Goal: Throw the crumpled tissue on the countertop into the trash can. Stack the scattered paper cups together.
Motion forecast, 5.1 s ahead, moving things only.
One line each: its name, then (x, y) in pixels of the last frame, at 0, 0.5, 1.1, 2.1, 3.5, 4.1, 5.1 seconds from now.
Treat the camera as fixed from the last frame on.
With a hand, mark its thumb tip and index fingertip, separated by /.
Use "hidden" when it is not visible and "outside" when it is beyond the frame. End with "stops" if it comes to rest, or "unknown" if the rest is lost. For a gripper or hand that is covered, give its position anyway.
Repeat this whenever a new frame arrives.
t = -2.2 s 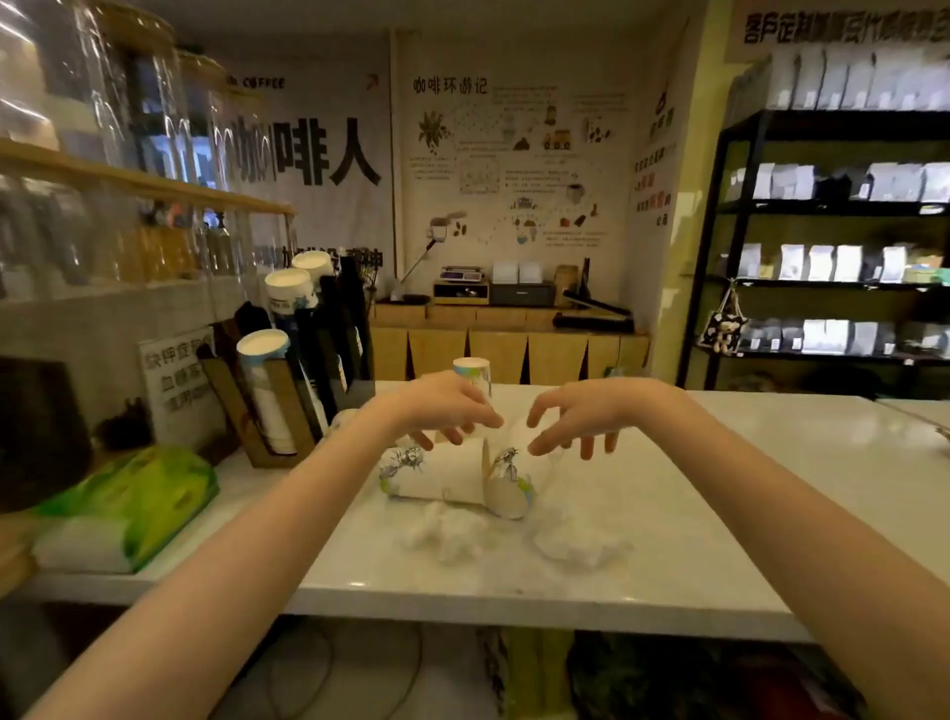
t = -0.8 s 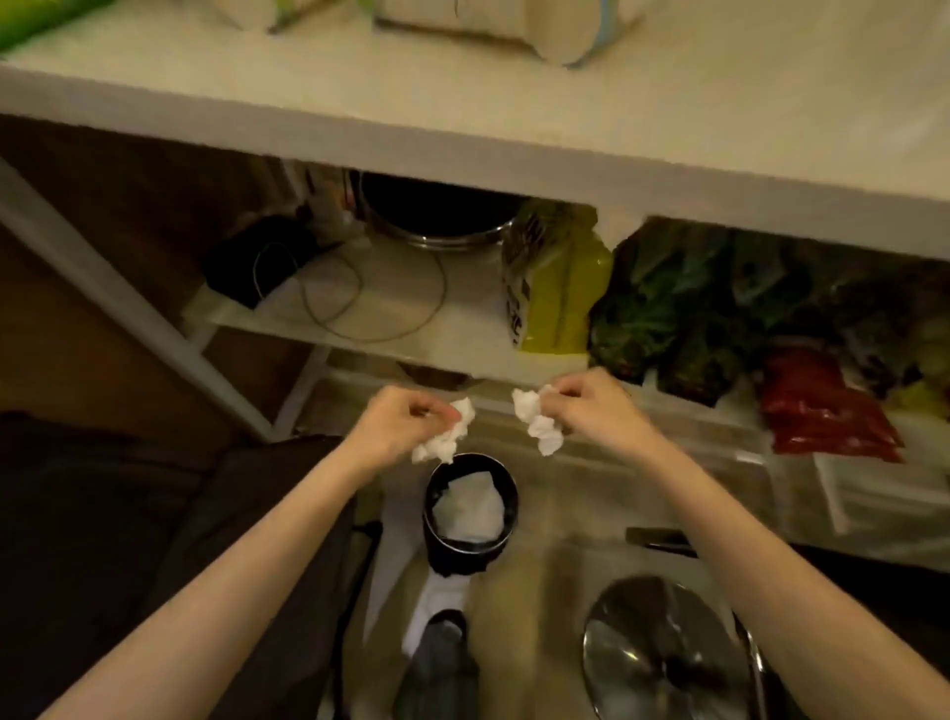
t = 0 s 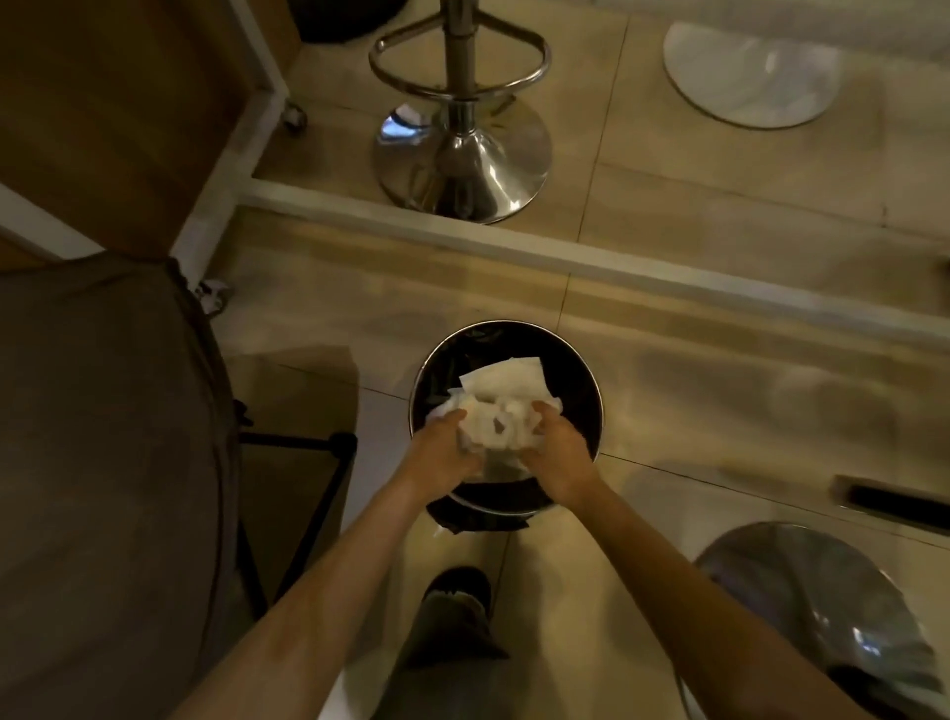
left hand: (484, 454)/(467, 408) (483, 452)/(461, 357) unknown
right hand: (524, 449)/(527, 409) (579, 415)/(579, 332) unknown

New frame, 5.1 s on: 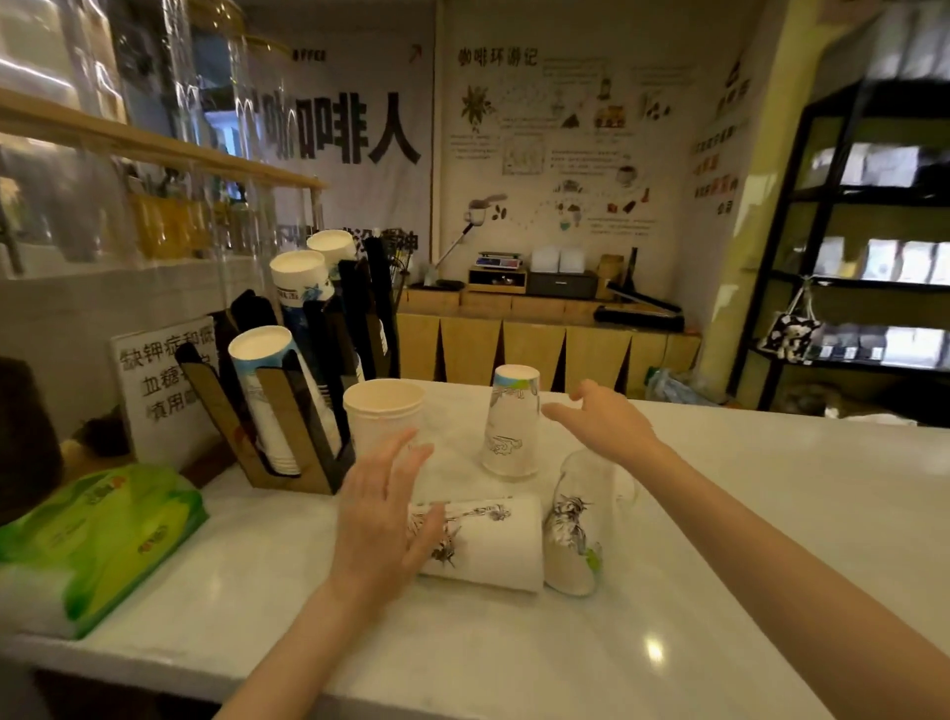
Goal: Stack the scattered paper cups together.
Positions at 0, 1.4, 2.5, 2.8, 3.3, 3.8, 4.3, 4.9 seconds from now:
white printed paper cup: (384, 430) (384, 430) (397, 434) (402, 436) (479, 311) (558, 285) (536, 378) (526, 388)
white printed paper cup: (481, 542) (372, 319) (380, 383) (386, 387) hidden hidden hidden hidden
white printed paper cup: (582, 523) (494, 374) hidden hidden hidden hidden hidden hidden
white printed paper cup: (512, 422) (512, 422) (512, 422) (512, 422) (512, 422) (512, 422) (512, 422) (530, 456)
left hand: (440, 491)/(424, 437) (404, 310)/(332, 255) (427, 445)/(357, 404) (429, 470)/(365, 415) (444, 354)/(413, 302) (534, 256)/(494, 208) (535, 362)/(510, 317) (534, 422)/(492, 392)
right hand: (540, 403)/(571, 397) (471, 323)/(500, 306) (372, 390)/(377, 356) (382, 413)/(383, 359) (495, 305)/(503, 277) (525, 365)/(525, 344) (516, 448)/(515, 411) (513, 454)/(515, 400)

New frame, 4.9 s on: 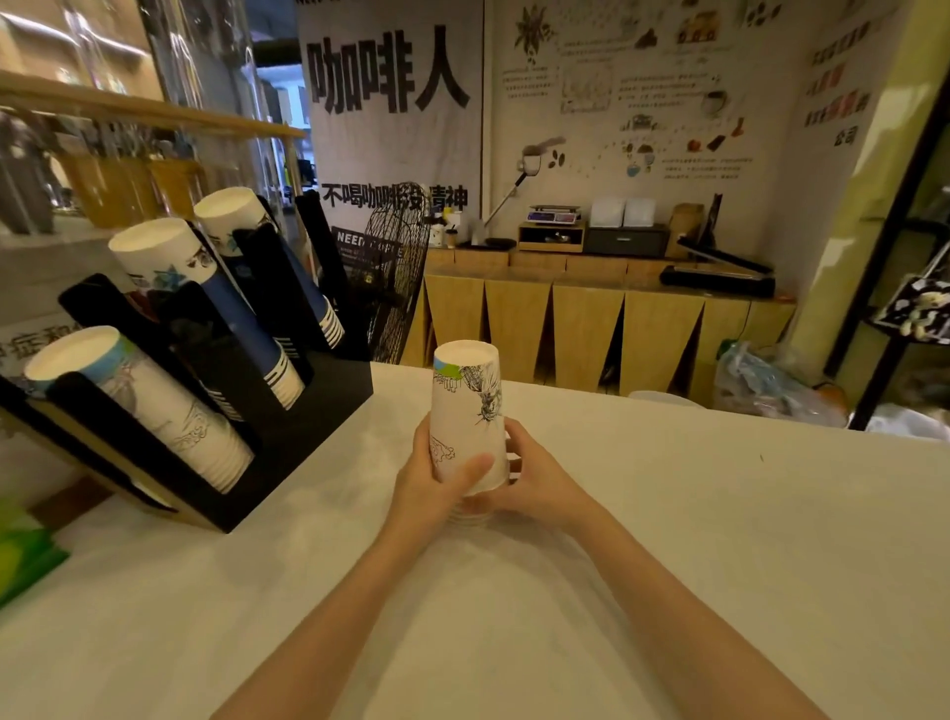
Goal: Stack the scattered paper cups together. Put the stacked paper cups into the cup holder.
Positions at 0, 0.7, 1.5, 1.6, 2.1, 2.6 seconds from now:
white printed paper cup: (468, 413) (422, 354) outside outside outside outside
white printed paper cup: (469, 509) (379, 451) hidden hidden hidden hidden
left hand: (491, 454)/(446, 405) (413, 414)/(370, 370) outside (29, 336)/outside (36, 345)/(6, 279) (75, 353)/(29, 260)
right hand: (457, 497)/(478, 415) (421, 419)/(432, 394) outside/(49, 211) outside/(23, 224) (151, 345)/(121, 356) (184, 377)/(168, 377)

